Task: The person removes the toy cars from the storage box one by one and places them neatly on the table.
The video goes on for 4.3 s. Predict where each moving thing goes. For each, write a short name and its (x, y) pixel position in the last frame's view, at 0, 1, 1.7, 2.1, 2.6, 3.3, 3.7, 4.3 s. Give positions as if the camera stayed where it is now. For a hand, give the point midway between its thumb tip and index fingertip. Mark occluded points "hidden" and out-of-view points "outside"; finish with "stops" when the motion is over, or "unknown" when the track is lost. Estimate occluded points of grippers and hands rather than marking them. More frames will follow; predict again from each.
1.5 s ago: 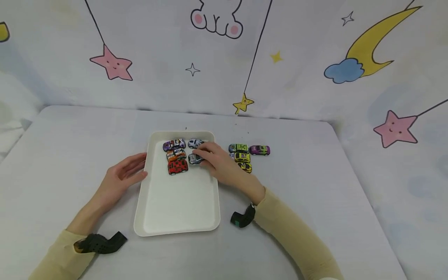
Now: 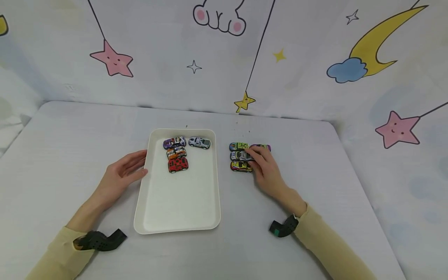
silver toy car: (242, 156) (263, 158) stops
right hand: (249, 156) (263, 157) (263, 156) (264, 155) (266, 154) (223, 169) (203, 162) (200, 144)

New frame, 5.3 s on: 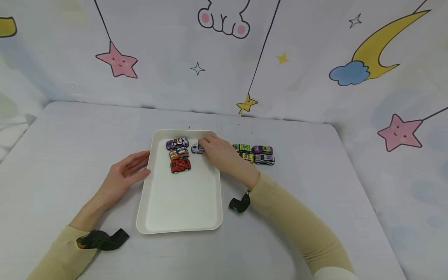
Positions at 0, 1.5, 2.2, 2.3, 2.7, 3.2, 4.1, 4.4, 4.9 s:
white toy car: (202, 149) (202, 156) (225, 163) (228, 164) (245, 166) (261, 166) (266, 168) stops
right hand: (202, 148) (204, 155) (228, 163) (231, 163) (248, 165) (264, 166) (269, 169) stops

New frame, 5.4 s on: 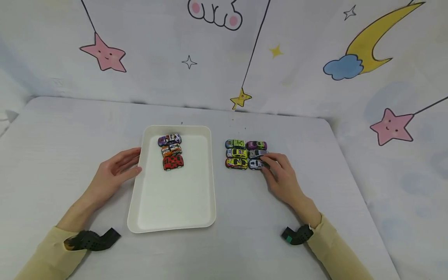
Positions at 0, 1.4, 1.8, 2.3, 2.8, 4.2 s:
red toy car: (174, 163) (174, 163) (174, 163) (173, 164) (173, 165) (194, 155)
right hand: (263, 164) (187, 171) (179, 166) (176, 164) (175, 165) (200, 157)

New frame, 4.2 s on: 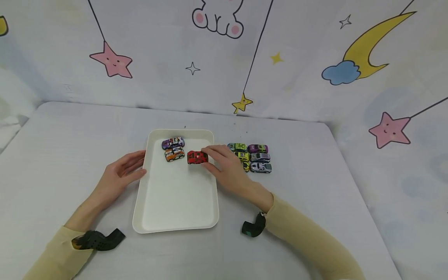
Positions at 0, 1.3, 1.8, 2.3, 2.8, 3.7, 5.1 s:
red toy car: (197, 157) (258, 147) (274, 147) stops
right hand: (202, 159) (264, 147) (280, 147) (284, 149) (282, 150) (284, 149) (235, 155)

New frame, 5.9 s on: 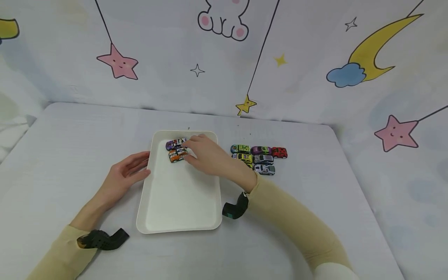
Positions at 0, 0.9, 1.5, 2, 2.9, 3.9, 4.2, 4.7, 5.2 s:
orange and white toy car: (178, 156) (183, 159) (186, 165) (191, 168) (206, 160) (247, 157) (261, 156) (274, 156) (280, 156)
right hand: (183, 152) (183, 157) (189, 164) (192, 169) (209, 162) (251, 160) (263, 159) (278, 158) (285, 158)

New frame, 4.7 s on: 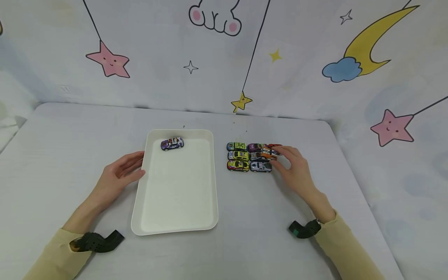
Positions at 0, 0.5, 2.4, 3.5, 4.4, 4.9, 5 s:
orange and white toy car: (270, 153) (277, 153) (279, 158) stops
right hand: (274, 156) (281, 155) (284, 158) (284, 158) (269, 151) (229, 152) (221, 152)

